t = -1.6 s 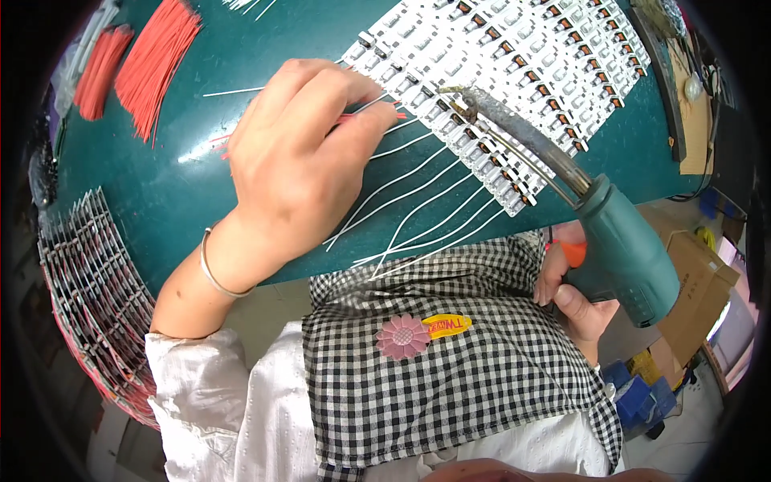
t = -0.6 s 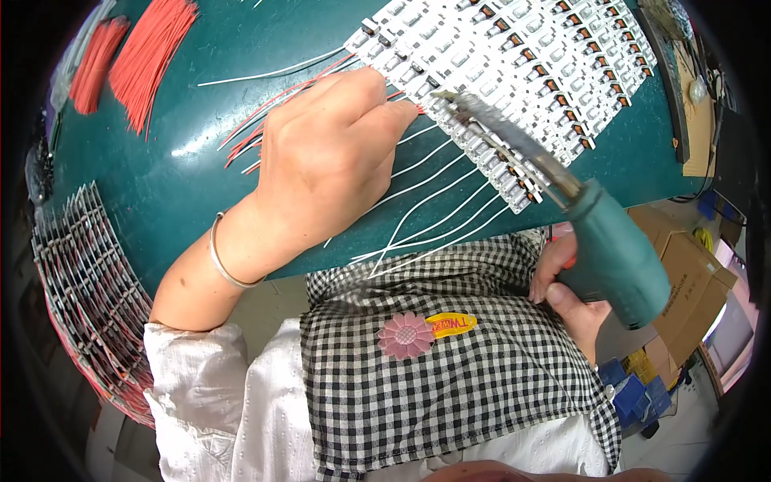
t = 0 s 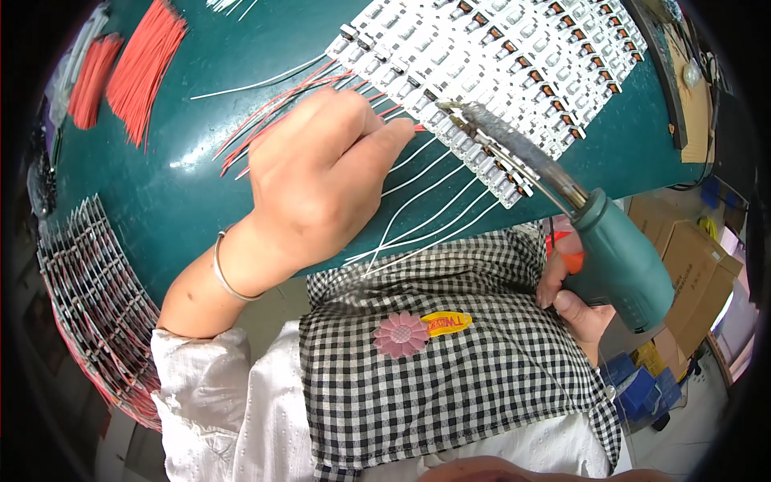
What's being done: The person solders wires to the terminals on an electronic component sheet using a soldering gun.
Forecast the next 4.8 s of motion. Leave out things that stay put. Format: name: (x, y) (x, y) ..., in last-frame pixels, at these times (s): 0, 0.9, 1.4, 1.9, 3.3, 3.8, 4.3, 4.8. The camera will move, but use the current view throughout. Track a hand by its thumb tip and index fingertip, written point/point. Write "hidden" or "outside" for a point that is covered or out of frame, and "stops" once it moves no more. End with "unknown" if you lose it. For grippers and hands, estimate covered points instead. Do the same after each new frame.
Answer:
green soldering gun: (614, 253) (603, 252) (604, 259) (589, 267) (603, 263) (588, 265) (584, 266) (612, 262)
left hand: (378, 141)/(397, 127) (378, 135)/(397, 126) (378, 134)/(396, 127) (390, 157)/(412, 141) (387, 142)/(416, 134) (399, 151)/(430, 144) (407, 151)/(436, 146) (405, 155)/(430, 145)
right hand: (556, 297)/(562, 232) (533, 295)/(541, 249) (546, 298)/(556, 236) (531, 303)/(545, 249) (549, 305)/(555, 249) (536, 299)/(547, 257) (526, 294)/(530, 274) (555, 298)/(561, 238)

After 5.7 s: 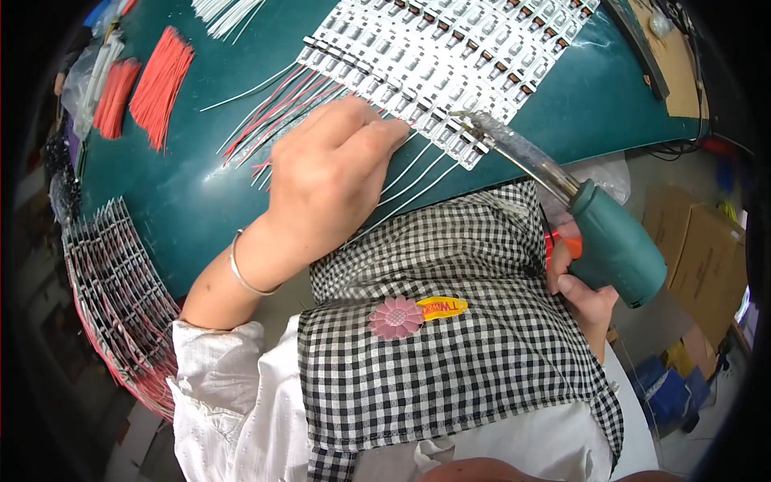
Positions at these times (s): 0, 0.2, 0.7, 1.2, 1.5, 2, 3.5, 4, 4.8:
green soldering gun: (611, 239) (594, 248) (588, 240) (610, 235) (610, 224) (624, 210) (719, 146) (631, 129) (550, 103)
small bunch of red wires: (405, 130) (409, 130) (416, 130) (419, 130) (404, 130) (357, 160) (357, 160) hidden hidden
small bunch of red wires: hidden hidden hidden hidden hidden hidden (168, 96) (487, 137) (467, 142)
left hand: (381, 129)/(390, 120) (394, 139)/(407, 129) (394, 144)/(409, 130) (394, 146)/(408, 133) (378, 151)/(390, 138) (189, 73)/(178, 75) (199, 54)/(201, 39) (478, 139)/(484, 149) (468, 145)/(475, 151)
right hand: (561, 280)/(564, 222) (544, 284)/(551, 237) (530, 277)/(534, 265) (550, 279)/(552, 221) (555, 270)/(556, 206) (570, 262)/(577, 193) (668, 155)/(678, 103) (559, 190)/(574, 103) (487, 144)/(500, 126)

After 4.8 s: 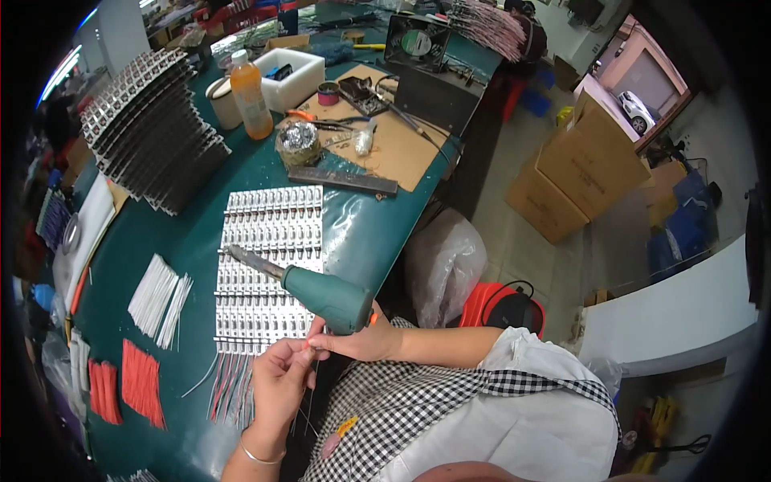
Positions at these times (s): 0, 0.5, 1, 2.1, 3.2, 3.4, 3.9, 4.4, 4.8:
green soldering gun: (323, 295) (328, 305) (354, 283) (438, 324) (429, 315) (432, 307) (440, 321) (438, 327) (439, 319)
small bunch of red wires: (307, 347) (303, 339) (311, 369) (300, 360) (299, 356) (298, 357) (308, 356) stops
left hand: (310, 347)/(319, 346) (303, 346)/(309, 349) (305, 368)/(306, 370) (298, 375)/(298, 363) (298, 368)/(296, 364) (297, 370)/(296, 365) (304, 373)/(305, 362) stops
right hand: (313, 341)/(312, 328) (316, 339)/(308, 319) (348, 327)/(342, 312) (434, 370)/(416, 344) (427, 366)/(403, 337) (431, 362)/(406, 333) (436, 369)/(418, 339) (431, 371)/(421, 354) (438, 366)/(416, 338)

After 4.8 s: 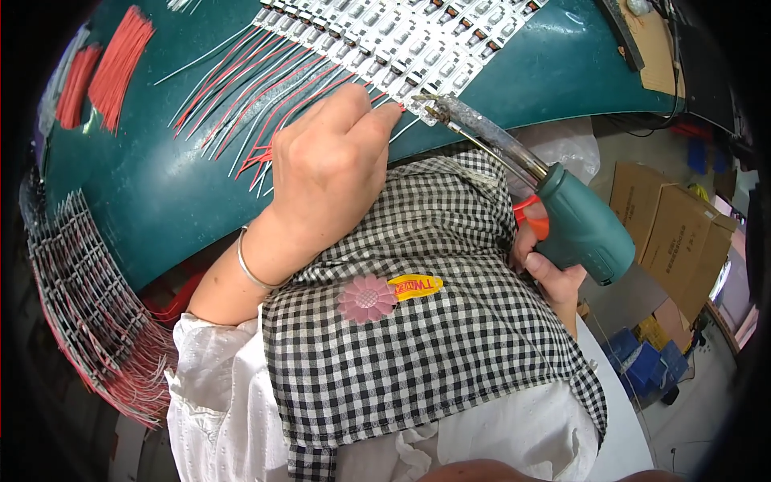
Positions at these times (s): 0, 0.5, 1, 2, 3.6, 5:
green soldering gun: (578, 219) (582, 230) (573, 229) (594, 241) (587, 229) (704, 135)
small bunch of red wires: (400, 107) (417, 120) (413, 116) (426, 129) (425, 126) (399, 137)
left hand: (377, 125)/(392, 114) (388, 140)/(408, 126) (387, 137)/(408, 122) (398, 148)/(418, 131) (406, 137)/(423, 129) (383, 150)/(393, 147)
right hand: (526, 258)/(534, 206) (533, 263)/(542, 211) (519, 264)/(530, 225) (544, 272)/(550, 222) (539, 260)/(546, 220) (668, 141)/(670, 99)

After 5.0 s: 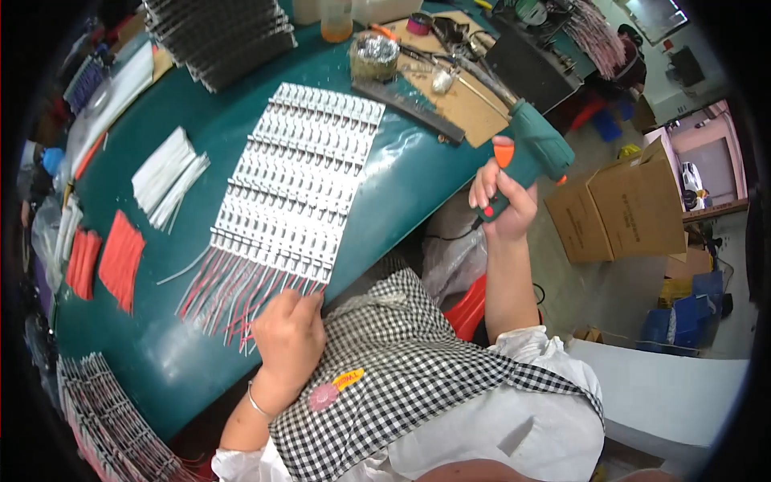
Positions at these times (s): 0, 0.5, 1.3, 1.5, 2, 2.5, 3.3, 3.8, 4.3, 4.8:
green soldering gun: (537, 136) (468, 73) (476, 101) (481, 106) (485, 109) (464, 127) (467, 118) (479, 109) (560, 65) (292, 104)
small bunch of red wires: (319, 293) (202, 361) (126, 256) (137, 245) hidden hidden hidden hidden hidden hidden
small bunch of white wires: hidden hidden hidden hidden hidden hidden hidden (185, 159) (213, 147) (256, 177)
left hand: (313, 305)/(316, 301) (212, 354)/(206, 351) (133, 247)/(128, 244) (143, 239)/(138, 233) (158, 222)/(151, 214) (189, 171)/(181, 171) (183, 165)/(181, 167) (176, 160)/(174, 158) (209, 158)/(221, 156) (253, 185)/(269, 186)
right hand: (507, 174)/(497, 137) (438, 101)/(435, 84) (449, 136)/(442, 108) (451, 137)/(446, 110) (453, 141)/(446, 111) (433, 155)/(433, 129) (436, 149)/(433, 124) (446, 141)/(450, 115) (516, 119)/(518, 74) (279, 166)/(273, 117)

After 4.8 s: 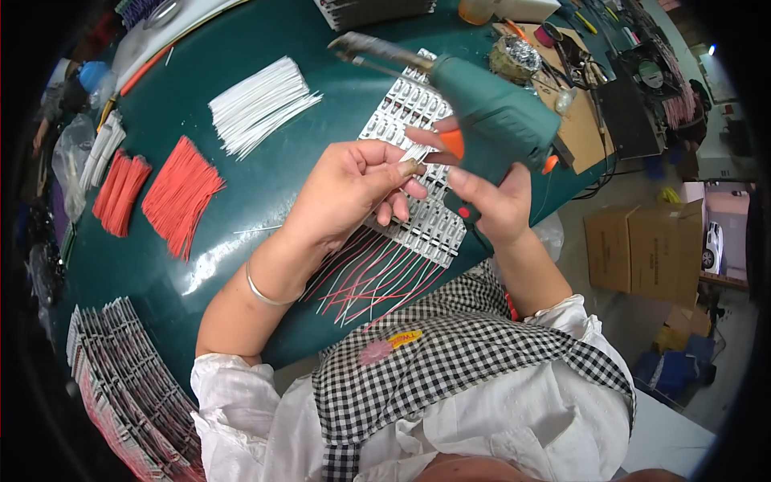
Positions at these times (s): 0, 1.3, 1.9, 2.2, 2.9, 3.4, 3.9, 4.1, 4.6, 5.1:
green soldering gun: (492, 111) (497, 198) (485, 195) (487, 200) (521, 190) (509, 203) (508, 209) (504, 217) (520, 201) (528, 202)
small bunch of white wires: (412, 157) (270, 206) (267, 203) (267, 203) (266, 209) (275, 196) (276, 196) (276, 195) (273, 200) (276, 238)
left hand: (411, 165)/(422, 169) (344, 168)/(348, 159) (340, 170)/(346, 168) (340, 169)/(345, 169) (344, 176)/(353, 166) (352, 178)/(359, 169) (353, 173)/(358, 167) (352, 172)/(357, 167) (352, 173)/(354, 169) (346, 185)/(359, 169)
right hand: (466, 165)/(459, 110) (471, 243)/(469, 238) (462, 240)/(461, 234) (463, 243)/(457, 231) (486, 234)/(482, 203) (476, 250)/(472, 217) (471, 255)/(470, 225) (467, 263)/(470, 248) (480, 245)/(480, 210) (494, 245)/(488, 211)

